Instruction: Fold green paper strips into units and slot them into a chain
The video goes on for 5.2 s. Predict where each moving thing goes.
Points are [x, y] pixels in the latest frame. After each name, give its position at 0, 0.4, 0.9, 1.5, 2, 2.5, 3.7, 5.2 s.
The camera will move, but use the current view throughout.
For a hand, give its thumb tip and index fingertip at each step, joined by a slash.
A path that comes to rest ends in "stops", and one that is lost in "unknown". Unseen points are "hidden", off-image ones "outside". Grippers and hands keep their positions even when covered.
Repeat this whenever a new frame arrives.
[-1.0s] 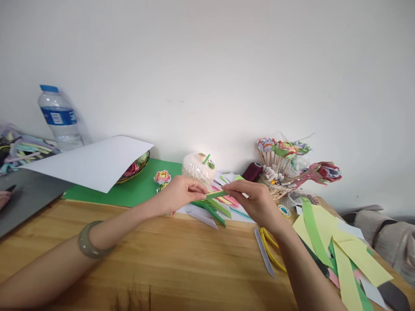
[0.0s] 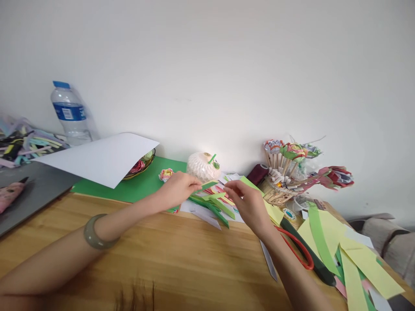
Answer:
stack of folded green and yellow paper strips: [208, 186] [201, 182] [191, 160] [195, 164] [204, 178] [210, 199] [208, 193] [214, 199]
left hand: [202, 186]/[201, 194] [203, 181]/[203, 183] [192, 159]/[190, 158] [196, 164]/[195, 162] [207, 181]/[204, 180] [214, 197]/[213, 197] [209, 189]/[207, 195] [217, 196]/[212, 200]
right hand: [224, 189]/[221, 190] [213, 219]/[209, 226] [211, 206]/[217, 210] [220, 189]/[224, 195] [215, 196]/[221, 200] [215, 192]/[216, 201] [215, 198]/[220, 204] [218, 194]/[221, 191]

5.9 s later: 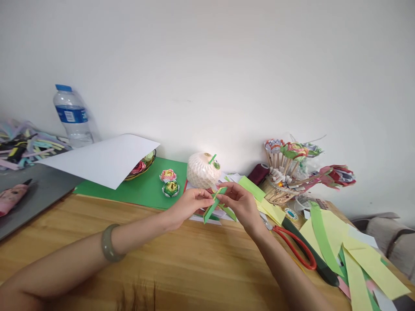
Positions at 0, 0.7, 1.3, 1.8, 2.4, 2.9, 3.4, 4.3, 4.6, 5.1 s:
stack of folded green and yellow paper strips: [214, 204] [212, 197] [210, 198] [208, 194] [208, 193] [207, 191] [205, 188] [204, 187] [204, 186] [207, 190]
light green folded paper strip: [229, 213] [229, 213] [229, 213] [229, 213] [228, 210] [229, 195] [229, 200] [213, 198] [213, 196] [211, 192]
left hand: [219, 200]/[213, 204] [217, 197]/[212, 195] [218, 198]/[210, 196] [215, 193]/[206, 191] [214, 192]/[205, 191] [212, 189]/[205, 187] [210, 186]/[203, 184] [209, 185]/[201, 184] [208, 185]/[201, 183] [210, 190]/[204, 188]
right hand: [216, 195]/[218, 188] [207, 215]/[217, 174] [203, 217]/[213, 177] [231, 184]/[228, 176] [226, 201]/[226, 206] [232, 195]/[230, 199] [233, 193]/[227, 198] [216, 200]/[212, 195] [221, 199]/[215, 195] [207, 196]/[206, 194]

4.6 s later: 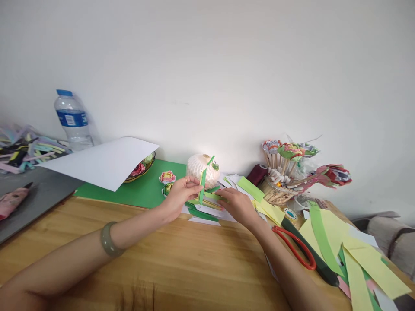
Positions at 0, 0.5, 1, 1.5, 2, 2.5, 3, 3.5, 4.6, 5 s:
stack of folded green and yellow paper strips: [202, 187] [205, 191] [203, 188] [202, 188] [206, 193] [202, 192] [206, 193] [204, 198] [207, 190] [204, 189]
light green folded paper strip: [212, 197] [209, 193] [226, 189] [224, 187] [223, 184] [224, 187] [223, 187] [222, 187] hidden hidden
white folded paper strip: hidden hidden [206, 210] [206, 210] [210, 196] [204, 189] [206, 188] hidden hidden hidden
left hand: [206, 186]/[200, 184] [208, 191]/[202, 189] [205, 187]/[199, 186] [204, 187]/[199, 186] [208, 193]/[203, 193] [206, 192]/[201, 193] [208, 194]/[204, 195] [208, 186]/[211, 185] [214, 193]/[219, 188] [208, 191]/[206, 185]
right hand: [220, 200]/[214, 196] [206, 196]/[205, 195] [222, 189]/[223, 188] [218, 208]/[217, 211] [211, 194]/[216, 203] [205, 199]/[206, 200] [204, 200]/[206, 196] [205, 207]/[208, 202] [209, 194]/[208, 202] [209, 195]/[204, 195]

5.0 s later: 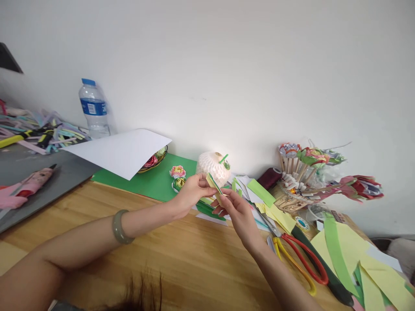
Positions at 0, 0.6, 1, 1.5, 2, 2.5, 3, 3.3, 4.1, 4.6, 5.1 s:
stack of folded green and yellow paper strips: [215, 187] [215, 188] [213, 189] [216, 191] [218, 190] [219, 189] [222, 193] [219, 187] [221, 189] [219, 187] [218, 186]
light green folded paper strip: hidden hidden hidden hidden hidden hidden hidden [235, 193] [237, 201] [238, 207] hidden
white folded paper strip: hidden [229, 180] [230, 187] [230, 184] [230, 182] [226, 186] [228, 193] [239, 182] [231, 189] stops
left hand: [220, 190]/[218, 184] [219, 185]/[219, 182] [219, 188]/[220, 187] [220, 190]/[225, 191] [222, 188]/[221, 192] [222, 190]/[225, 191] [223, 191]/[223, 193] [220, 183]/[220, 184] [218, 188]/[217, 179] [219, 184]/[218, 183] [224, 190]/[221, 185]
right hand: [221, 194]/[215, 193] [229, 191]/[226, 193] [227, 192]/[231, 203] [222, 195]/[228, 206] [229, 190]/[227, 194] [221, 194]/[231, 196] [219, 196]/[229, 188] [236, 187]/[235, 188] [228, 195]/[227, 189] [232, 191]/[230, 186] [230, 194]/[229, 189]

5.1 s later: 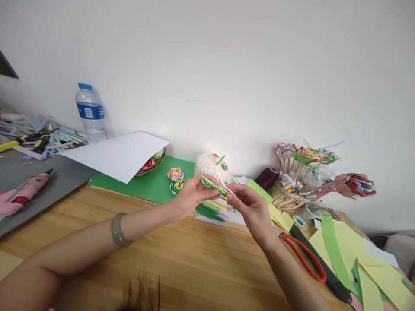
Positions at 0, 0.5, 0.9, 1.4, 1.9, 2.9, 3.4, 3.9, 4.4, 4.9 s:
stack of folded green and yellow paper strips: [215, 187] [217, 187] [215, 186] [217, 186] [217, 193] [216, 192] [214, 176] [222, 191] [225, 195] [225, 189]
white folded paper strip: [226, 187] hidden hidden hidden [220, 197] [232, 195] [237, 194] [231, 197] [226, 197] hidden
left hand: [221, 191]/[218, 186] [222, 194]/[221, 186] [221, 191]/[219, 188] [218, 183]/[217, 177] [219, 186]/[217, 185] [216, 183]/[212, 174] [206, 170]/[202, 170] [219, 185]/[217, 186] [223, 188]/[226, 190] [219, 180]/[224, 184]
right hand: [227, 195]/[226, 189] [229, 194]/[225, 190] [227, 194]/[223, 192] [226, 197]/[224, 192] [223, 197]/[218, 188] [222, 197]/[218, 194] [237, 186]/[232, 185] [230, 195]/[226, 198] [231, 197]/[233, 202] [236, 199]/[225, 194]

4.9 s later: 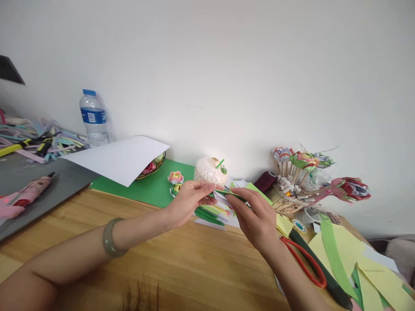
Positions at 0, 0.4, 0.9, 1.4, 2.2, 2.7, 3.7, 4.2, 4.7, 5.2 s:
stack of folded green and yellow paper strips: [224, 193] [227, 200] [221, 199] [220, 195] [219, 207] [221, 209] [223, 195] [224, 199] [222, 207] [227, 211]
light green folded paper strip: hidden [231, 193] [232, 191] [233, 190] [233, 204] [233, 204] [234, 203] [233, 199] stops
left hand: [218, 184]/[223, 188] [223, 191]/[226, 197] [219, 199]/[219, 197] [225, 197]/[229, 188] [224, 192]/[231, 197] [232, 207]/[233, 211] [226, 201]/[224, 214] [223, 202]/[230, 194] [229, 212]/[235, 206] [229, 214]/[231, 210]
right hand: [235, 203]/[224, 198] [230, 200]/[226, 192] [232, 201]/[217, 194] [225, 198]/[224, 211] [217, 231]/[221, 185] [216, 233]/[222, 183] [222, 211]/[228, 179] [238, 202]/[231, 195] [243, 212]/[233, 203] [244, 213]/[237, 208]

